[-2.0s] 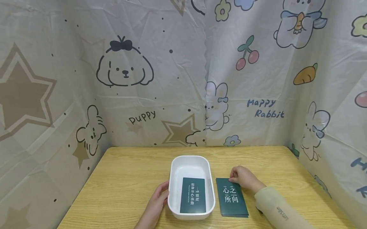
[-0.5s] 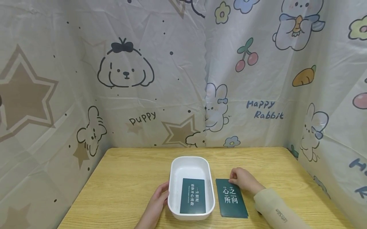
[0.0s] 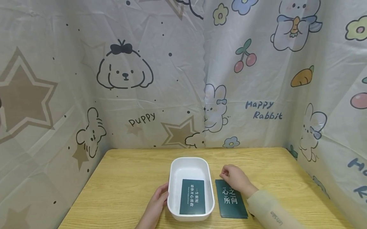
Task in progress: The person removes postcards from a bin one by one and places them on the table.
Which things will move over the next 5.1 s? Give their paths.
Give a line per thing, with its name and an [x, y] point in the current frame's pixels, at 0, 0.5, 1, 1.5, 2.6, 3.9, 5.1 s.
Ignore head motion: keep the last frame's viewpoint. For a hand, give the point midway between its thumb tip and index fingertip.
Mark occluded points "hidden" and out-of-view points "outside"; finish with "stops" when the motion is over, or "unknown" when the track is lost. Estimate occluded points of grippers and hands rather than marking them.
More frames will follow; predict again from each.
right hand: [216, 173] [203, 171] [191, 177] [188, 183] [189, 184] [188, 183] [189, 174]

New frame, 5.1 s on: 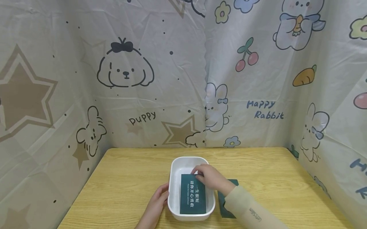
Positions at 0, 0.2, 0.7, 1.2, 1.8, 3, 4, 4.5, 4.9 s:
green postcard with two lines of sideways white text: [193, 194] [193, 193] [194, 186] [214, 182] [232, 190] [232, 196] stops
right hand: [190, 173] [191, 173] [197, 165] [213, 161] [227, 168] [225, 176] stops

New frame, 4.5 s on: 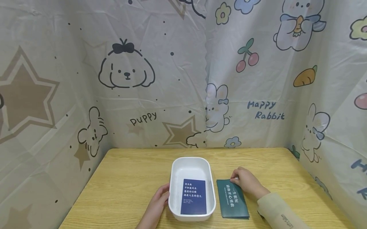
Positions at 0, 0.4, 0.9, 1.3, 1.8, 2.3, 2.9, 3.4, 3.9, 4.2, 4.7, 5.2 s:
right hand: [226, 178] [225, 178] [225, 178] [226, 178] [226, 178] [224, 177] [205, 172] [193, 178] [190, 181] stops

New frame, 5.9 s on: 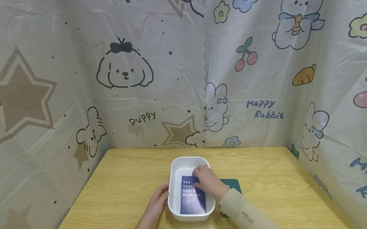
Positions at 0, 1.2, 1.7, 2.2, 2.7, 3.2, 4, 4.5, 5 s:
blue postcard with white text: [193, 195] [194, 191] [206, 181] [222, 183] [231, 187] [233, 193] [232, 195] stops
right hand: [189, 179] [193, 168] [206, 160] [218, 161] [224, 165] [225, 171] [224, 174] [223, 176] [224, 177]

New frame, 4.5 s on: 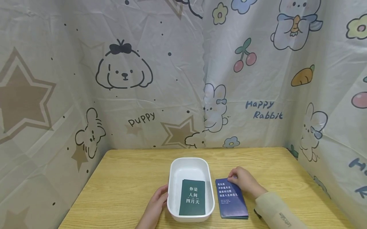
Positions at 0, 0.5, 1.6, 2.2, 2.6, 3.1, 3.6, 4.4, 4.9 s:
right hand: [223, 176] [223, 178] [224, 178] [224, 178] [224, 178] [224, 178] [224, 178] [213, 172] [198, 175]

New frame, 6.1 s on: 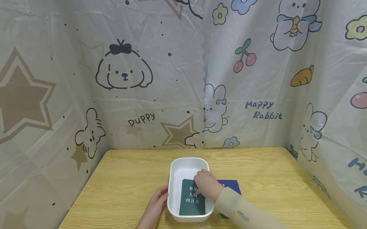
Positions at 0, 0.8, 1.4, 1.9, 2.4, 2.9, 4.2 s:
green postcard reading 你是人间四月天: [193, 197] [193, 196] [194, 196] [193, 196] [194, 194] [197, 190] [229, 188]
right hand: [192, 186] [192, 184] [191, 181] [189, 176] [191, 172] [198, 167] [225, 166]

